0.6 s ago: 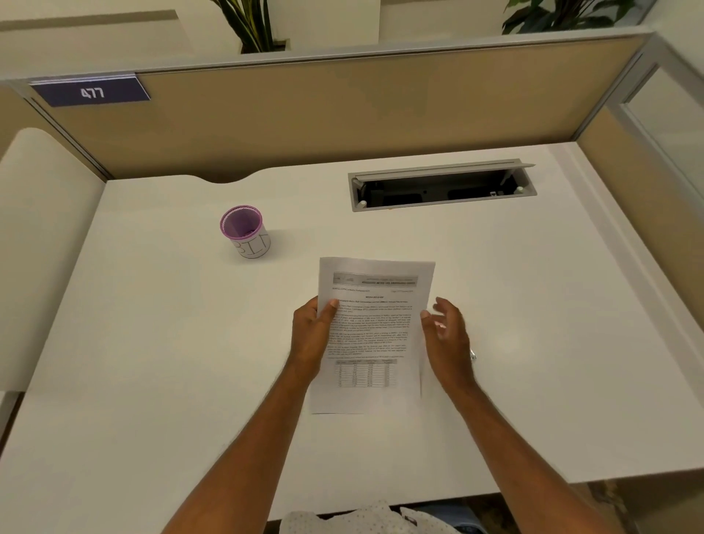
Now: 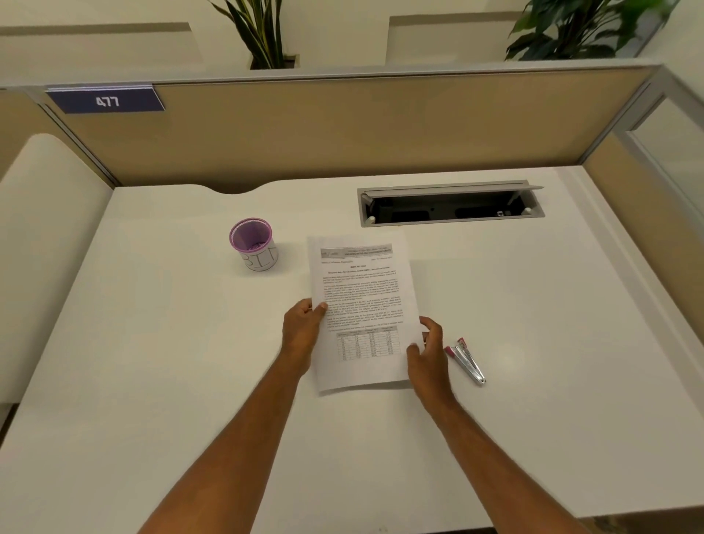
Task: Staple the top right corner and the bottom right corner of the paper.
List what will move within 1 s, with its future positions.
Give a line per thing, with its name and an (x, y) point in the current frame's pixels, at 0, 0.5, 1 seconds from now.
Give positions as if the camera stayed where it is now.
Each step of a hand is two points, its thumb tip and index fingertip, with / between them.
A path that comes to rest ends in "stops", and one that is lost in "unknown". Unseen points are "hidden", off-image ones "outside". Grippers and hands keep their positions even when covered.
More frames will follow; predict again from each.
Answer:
left hand: (323, 305)/(327, 306) (323, 344)/(318, 322) (329, 345)/(320, 322)
right hand: (416, 352)/(416, 322) (395, 363)/(409, 339) (396, 356)/(414, 335)

